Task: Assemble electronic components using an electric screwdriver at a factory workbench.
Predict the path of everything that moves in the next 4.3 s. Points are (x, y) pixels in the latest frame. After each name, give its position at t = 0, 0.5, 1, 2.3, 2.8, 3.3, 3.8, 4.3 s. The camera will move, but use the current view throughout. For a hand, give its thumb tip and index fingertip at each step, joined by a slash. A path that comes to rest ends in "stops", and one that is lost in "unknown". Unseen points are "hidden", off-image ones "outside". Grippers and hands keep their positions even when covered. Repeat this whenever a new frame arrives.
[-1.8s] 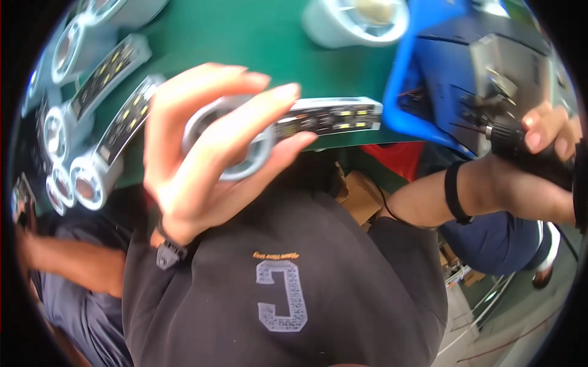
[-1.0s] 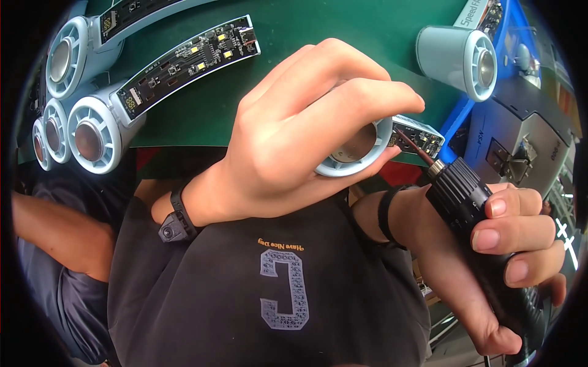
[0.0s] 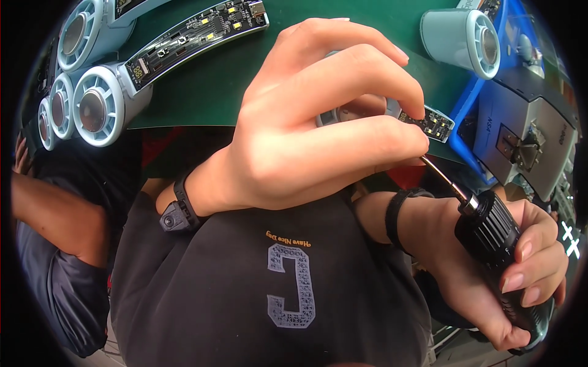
black electric screwdriver: (498, 255) (497, 251) (491, 282) (500, 235) (504, 219) (501, 287) (556, 229) (512, 268)
light blue handheld fan with exposed circuit board: (390, 112) (401, 103) (397, 131) (401, 122) (406, 124) (386, 117) (386, 116) (395, 122)
left hand: (390, 148)/(413, 135) (392, 153)/(398, 151) (390, 164)/(406, 153) (381, 121)/(424, 72) (393, 123)/(431, 86) (384, 124)/(420, 95) (385, 125)/(423, 89) (393, 129)/(432, 87)

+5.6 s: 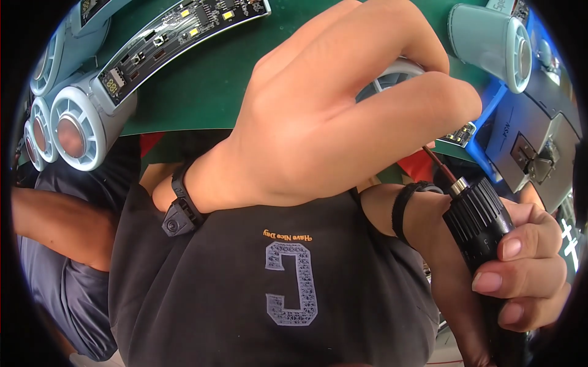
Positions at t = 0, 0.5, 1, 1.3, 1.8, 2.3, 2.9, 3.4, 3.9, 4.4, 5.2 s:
black electric screwdriver: (492, 257) (486, 261) (495, 269) (503, 327) (397, 271) (309, 218) (312, 233) (335, 236) (325, 282) (263, 203) (391, 229)
light blue handheld fan with exposed circuit board: hidden hidden (412, 114) (398, 144) (266, 68) (266, 68) (208, 84) (197, 115) (131, 257) hidden hidden
light blue handheld fan with exposed circuit board: (124, 78) (124, 78) (124, 78) (124, 78) (124, 78) (124, 78) (124, 78) (140, 66) (65, 127) hidden hidden
light blue handheld fan with exposed circuit board: (78, 23) (78, 23) (78, 23) (78, 23) (78, 23) (78, 23) (78, 23) (110, 4) hidden hidden hidden
right hand: (487, 361)/(532, 283) outside/(519, 310) unknown

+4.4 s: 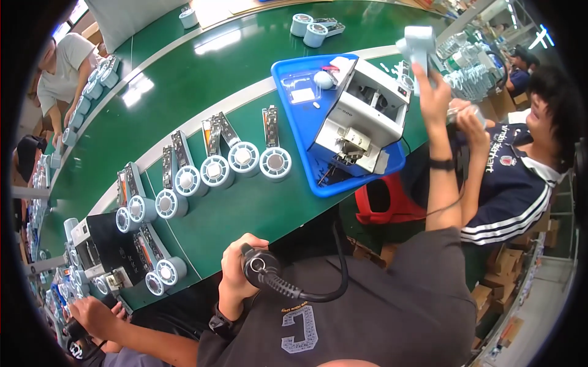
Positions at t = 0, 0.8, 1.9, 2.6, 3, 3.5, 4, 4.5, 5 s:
black electric screwdriver: (257, 266) (295, 243) (355, 194) (357, 194) (350, 229) (403, 149) (378, 186) (350, 193) (347, 185)
light blue handheld fan with exposed circuit board: (274, 150) (274, 150) (256, 207) (265, 214) (266, 208) (268, 209) (267, 209) (266, 210) (266, 204)
left hand: (270, 255)/(260, 244) (292, 248)/(279, 223) (263, 228)/(257, 221) (274, 225)/(269, 209) (274, 221)/(272, 205) (277, 219)/(274, 202) (281, 215)/(275, 200) (281, 220)/(276, 202) (283, 214)/(277, 199)
right hand: (411, 70)/(416, 72) (430, 138)/(430, 126) (372, 205)/(358, 149) (390, 213)/(379, 149) (387, 237)/(386, 175) (442, 151)/(439, 98) (441, 188)/(392, 131) (398, 211)/(342, 166) (396, 198)/(331, 159)

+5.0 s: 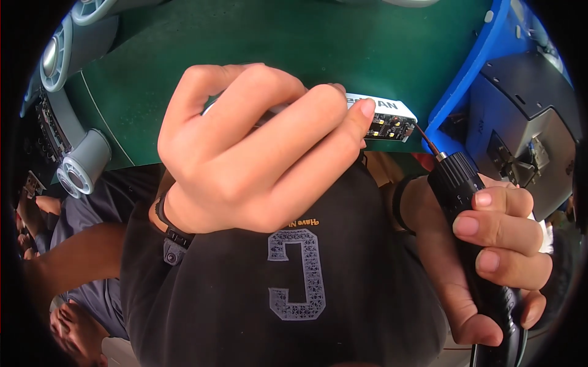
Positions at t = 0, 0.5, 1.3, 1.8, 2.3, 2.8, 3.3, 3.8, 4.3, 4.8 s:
black electric screwdriver: (478, 239) (497, 298) (465, 261) (468, 254) (459, 245) (488, 285) (540, 226) (371, 278) (382, 259) (405, 270)
light blue handheld fan with exposed circuit board: (335, 115) (339, 117) (328, 108) (349, 111) (347, 115) (346, 113) (309, 120) (255, 123) (275, 123) (259, 133)
left hand: (340, 129)/(357, 103) (319, 131)/(345, 104) (322, 122)/(346, 90) (361, 132)/(389, 99) (375, 122)/(405, 99) (325, 128)/(358, 101) (293, 112)/(310, 78) (307, 120)/(274, 66) (311, 127)/(300, 84) (320, 133)/(302, 101)
right hand: (472, 348)/(520, 323) (477, 365)/(515, 333) unknown

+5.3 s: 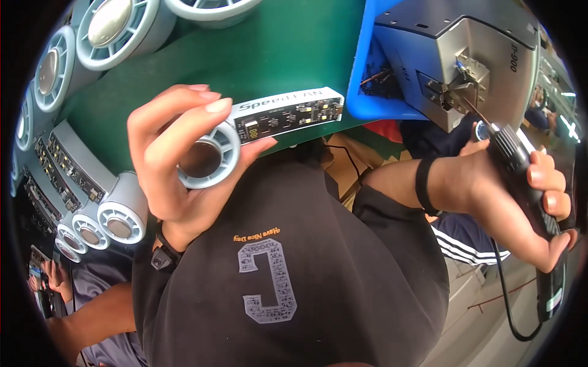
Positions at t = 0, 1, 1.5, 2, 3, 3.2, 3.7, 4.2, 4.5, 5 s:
black electric screwdriver: (528, 197) (411, 204) (398, 203) (447, 276) (471, 208) (454, 201) (415, 185) (425, 136) (376, 139) (418, 160)
light blue handheld fan with exposed circuit board: (248, 128) (297, 101) (298, 106) (309, 106) (236, 14) (216, 35) stops
light blue handheld fan with exposed circuit board: hidden hidden hidden hidden hidden hidden hidden (321, 59) (271, 101) (344, 142)
left hand: (261, 141)/(218, 101) (307, 109)/(301, 66) (313, 109)/(314, 77) (287, 123)/(311, 72) (260, 50)/outside (313, 14)/outside outside (290, 119)/(313, 88) (263, 129)/(272, 112) (277, 135)/(302, 113)

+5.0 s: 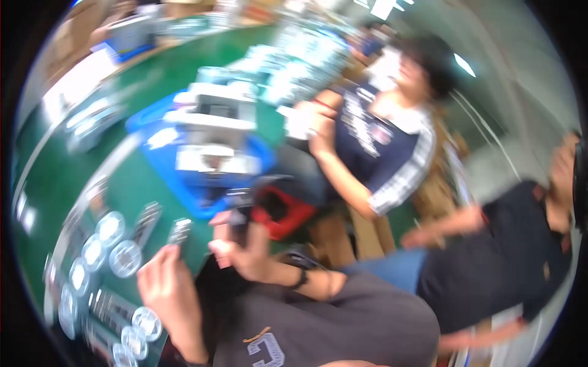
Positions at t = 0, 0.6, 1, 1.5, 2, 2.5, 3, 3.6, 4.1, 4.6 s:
black electric screwdriver: (239, 218) (234, 188) (227, 174) (225, 189) (226, 202) (231, 189) (242, 206) (269, 229) (283, 231) (260, 203)
light blue handheld fan with exposed circuit board: (175, 243) (174, 260) (184, 260) (173, 259) (178, 253) (168, 259) (167, 251) (174, 250) stops
left hand: (178, 265)/(173, 249) (182, 254)/(176, 255) (184, 254)/(180, 256) (178, 264)/(174, 264) (180, 262)/(175, 257) (188, 264)/(181, 258) (183, 263)/(176, 255) stops
right hand: (216, 239)/(215, 220) (204, 194)/(208, 168) (203, 181)/(205, 164) (191, 203)/(199, 179) (188, 214)/(197, 188) (198, 197)/(202, 175) (281, 226)/(248, 156) (349, 299)/(301, 226) (384, 259)/(341, 217) (324, 223)/(270, 200)

